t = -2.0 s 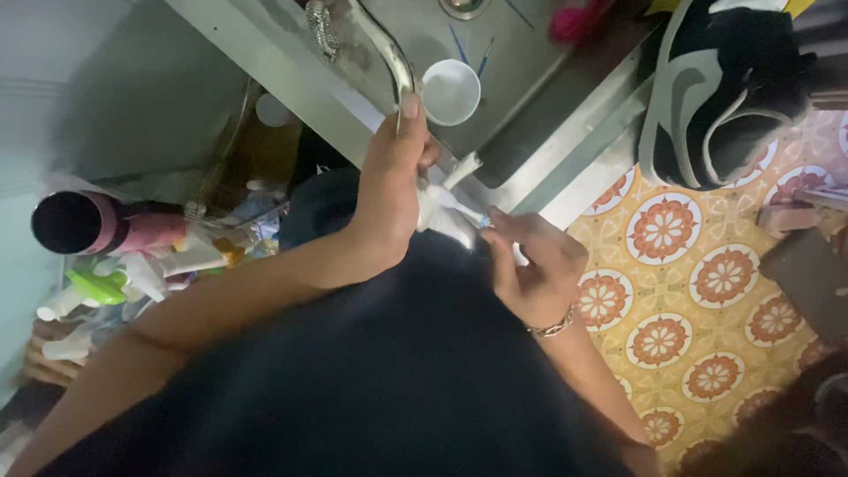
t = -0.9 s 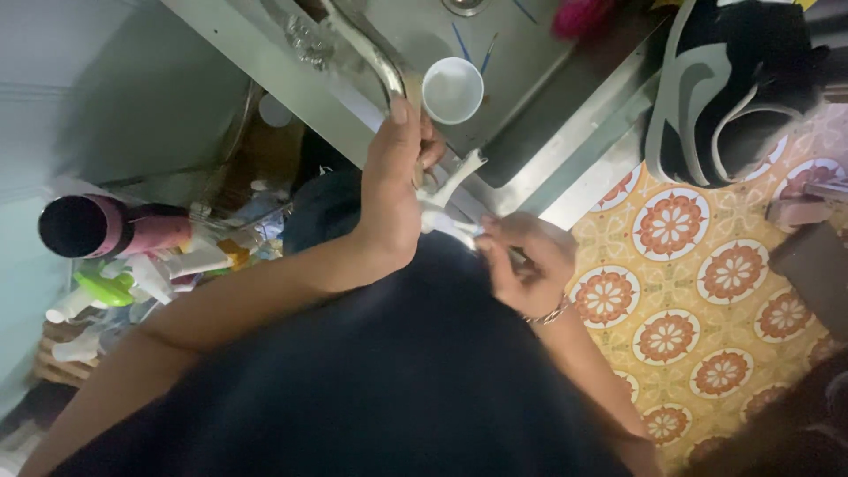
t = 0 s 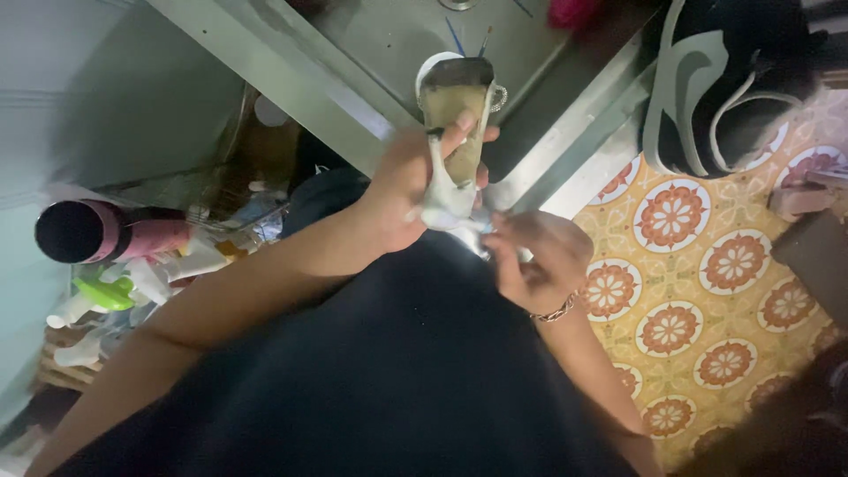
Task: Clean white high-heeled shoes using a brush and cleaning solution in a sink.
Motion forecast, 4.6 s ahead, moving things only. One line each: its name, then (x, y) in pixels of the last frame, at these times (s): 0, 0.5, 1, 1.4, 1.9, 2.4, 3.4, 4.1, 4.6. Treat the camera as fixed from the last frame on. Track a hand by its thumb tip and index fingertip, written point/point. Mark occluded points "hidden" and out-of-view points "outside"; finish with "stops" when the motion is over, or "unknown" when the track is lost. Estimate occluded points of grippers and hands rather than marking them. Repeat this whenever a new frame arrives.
white high-heeled sandal with rhinestone strap: (456, 139) (467, 157) (480, 147) (482, 142) (503, 152) (496, 183) (380, 123) (389, 80) (381, 116)
blue and white toothbrush: (488, 229) (520, 194) (514, 203) (541, 181) (524, 195) (565, 169) (429, 21) stops
pink scrub brush: (572, 11) (572, 11) (572, 11) (572, 11) (572, 11) (572, 11) (572, 11) outside hidden
left hand: (461, 117)/(483, 117) (465, 138)/(492, 157) (439, 125)/(492, 177) (441, 132)/(495, 179) (493, 186)/(503, 193) (481, 222)/(484, 223) (375, 154)/(376, 125) (389, 143)/(371, 117) (376, 154)/(368, 137)
right hand: (498, 222)/(510, 222) (530, 201)/(543, 209) (524, 218)/(535, 222) (556, 188)/(564, 186) (542, 200)/(559, 218) (588, 173)/(599, 174) (459, 52)/(474, 27) (537, 6)/(541, 4) (472, 117)/(451, 97)

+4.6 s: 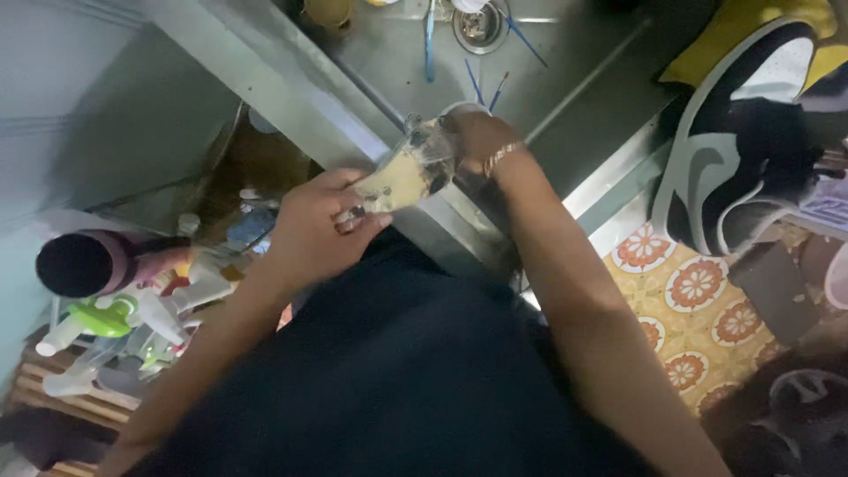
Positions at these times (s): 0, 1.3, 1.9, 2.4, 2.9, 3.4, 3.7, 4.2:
white high-heeled sandal with rhinestone strap: (395, 180) (408, 215) (405, 215) (382, 211) (379, 208) (368, 210) (366, 210) (373, 205)
pink scrub brush: hidden (482, 185) (474, 177) (450, 171) (436, 193) (427, 214) (426, 223) (442, 203)
left hand: (389, 219)/(380, 198) (405, 253)/(386, 250) (401, 251)/(381, 242) (377, 249)/(358, 240) (379, 243)/(368, 218) (378, 235)/(364, 208) stops
right hand: (472, 150)/(451, 127) (467, 197)/(495, 154) (458, 189)/(486, 143) (440, 182)/(464, 133) (432, 213)/(459, 161) (420, 230)/(439, 176) (417, 236)/(432, 185) (436, 218)/(463, 168)

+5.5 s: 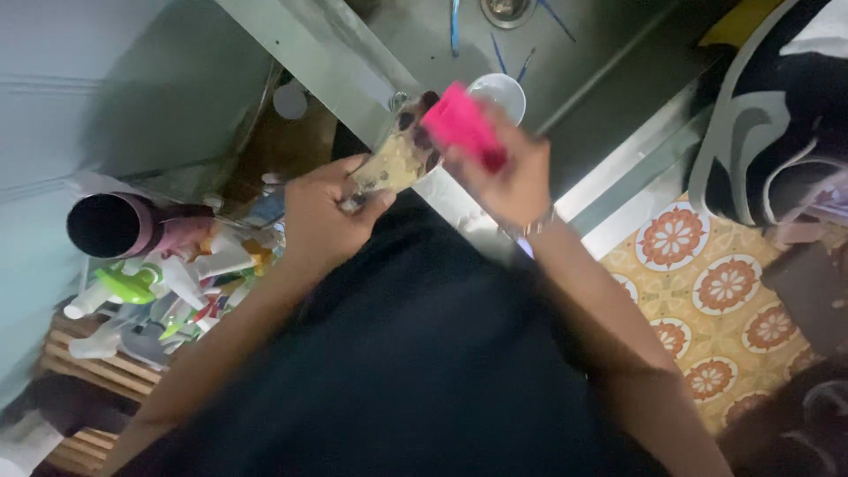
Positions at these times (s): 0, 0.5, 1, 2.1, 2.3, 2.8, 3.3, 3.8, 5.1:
pink scrub brush: (464, 127) (435, 145) (432, 130) (441, 112) (465, 99) (428, 126) (440, 113) (469, 98) (456, 149)
left hand: (387, 198)/(373, 177) (390, 201)/(376, 178) (390, 200)/(379, 172) (392, 194)/(379, 165) (389, 196)/(378, 162) (392, 192)/(384, 162) (393, 194)/(375, 174) (396, 194)/(384, 163) (391, 194)/(377, 174)
right hand: (450, 151)/(469, 105) (425, 178)/(445, 121) (424, 158)/(438, 100) (433, 140)/(441, 82) (455, 123)/(471, 71) (418, 156)/(422, 100) (424, 141)/(438, 85) (456, 120)/(466, 84) (449, 172)/(470, 123)

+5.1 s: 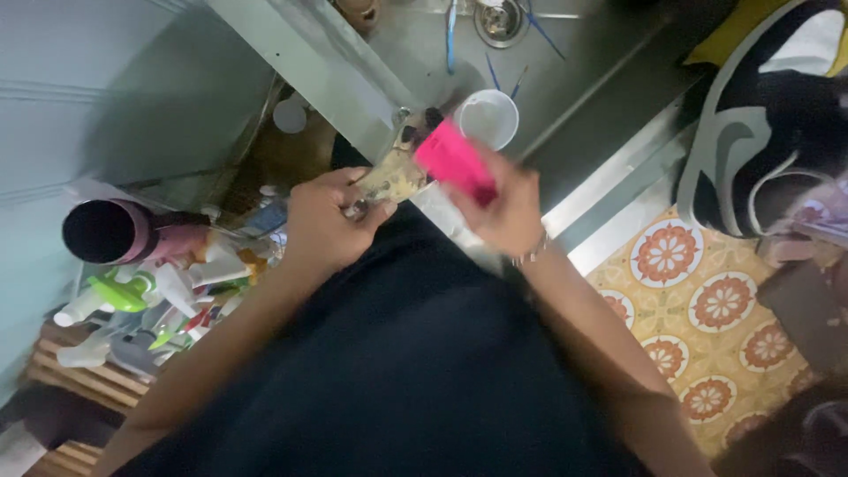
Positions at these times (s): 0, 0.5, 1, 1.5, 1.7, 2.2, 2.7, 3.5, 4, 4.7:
pink scrub brush: (456, 162) (480, 157) (484, 156) (465, 166) (457, 186) (463, 164) (470, 120) (423, 151) (522, 96) (493, 130)
left hand: (392, 205)/(378, 186) (394, 208)/(380, 182) (393, 207)/(377, 186) (391, 209)/(375, 185) (387, 207)/(374, 186) (389, 207)/(372, 185) (390, 207)/(377, 188) (391, 210)/(374, 194) (393, 211)/(369, 202) (384, 216)/(370, 203)
right hand: (449, 184)/(469, 137) (465, 176)/(482, 133) (473, 174)/(486, 132) (457, 194)/(469, 151) (450, 212)/(455, 169) (450, 188)/(455, 149) (458, 142)/(470, 109) (411, 180)/(414, 129) (499, 103)/(526, 69) (497, 139)/(506, 144)

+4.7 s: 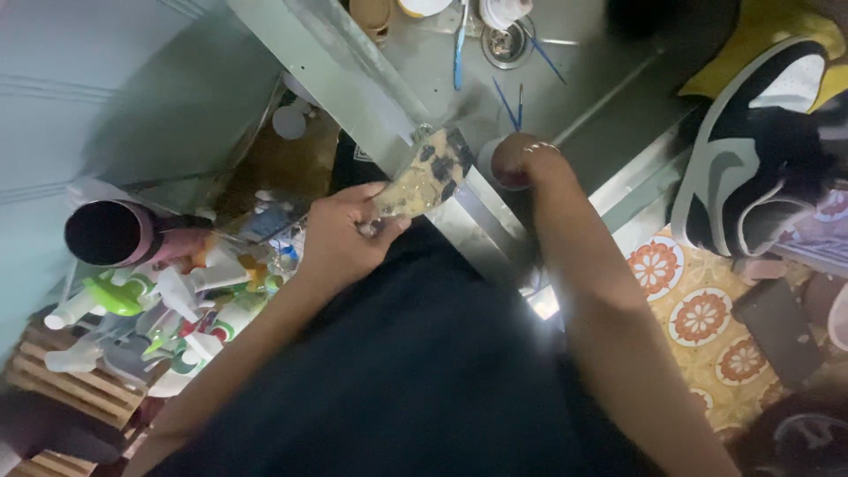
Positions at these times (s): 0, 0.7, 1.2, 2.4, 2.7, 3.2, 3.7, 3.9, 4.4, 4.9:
white high-heeled sandal with rhinestone strap: (413, 186) (429, 198) (436, 194) (428, 198) (425, 195) (431, 186) (430, 187) (428, 188) (432, 191) (472, 167)
pink scrub brush: (516, 149) (491, 182) (500, 160) (490, 193) (484, 203) (507, 178) (521, 169) (496, 178) (493, 155) (472, 217)
left hand: (403, 225)/(389, 212) (426, 225)/(408, 211) (428, 226)/(409, 215) (429, 224)/(417, 209) (433, 218)/(426, 192) (425, 216)/(421, 190) (421, 218)/(410, 194) (422, 218)/(416, 194) (428, 219)/(415, 200) (459, 209)/(444, 194)
right hand: (501, 154)/(509, 160) (468, 197)/(492, 163) (473, 177)/(488, 148) (472, 199)/(487, 170) (468, 208)/(488, 179) (479, 194)/(494, 171) (486, 186)/(501, 167) (473, 190)/(488, 165) (468, 171)/(483, 147) (441, 230)/(468, 192)

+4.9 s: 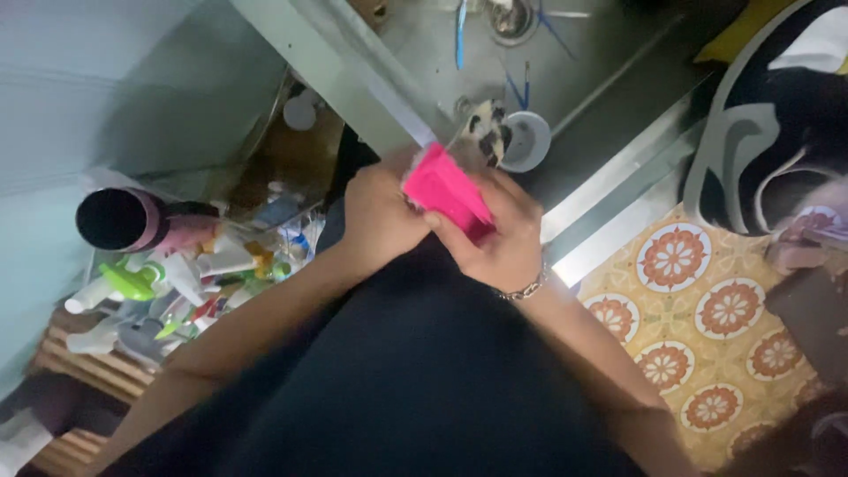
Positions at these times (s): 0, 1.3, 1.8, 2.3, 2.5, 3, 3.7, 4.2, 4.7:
white high-heeled sandal with rhinestone strap: (464, 148) (445, 177) (478, 175) (467, 187) (461, 196) (499, 125) (513, 95) (590, 15) outside
pink scrub brush: (448, 192) (490, 167) (556, 128) (526, 164) (513, 187) (516, 115) (437, 83) stops
left hand: (451, 193)/(435, 177) (452, 204)/(413, 216) (454, 212)/(415, 221) (446, 220)/(424, 220) (450, 223)/(408, 230) (435, 172)/(412, 187) (458, 158)/(436, 160) outside outside
right hand: (426, 212)/(452, 170) (475, 190)/(509, 155) (538, 141)/(561, 126) (514, 186)/(548, 149) (499, 208)/(536, 170) (503, 119)/(517, 92) (564, 91)/(515, 68) outside outside

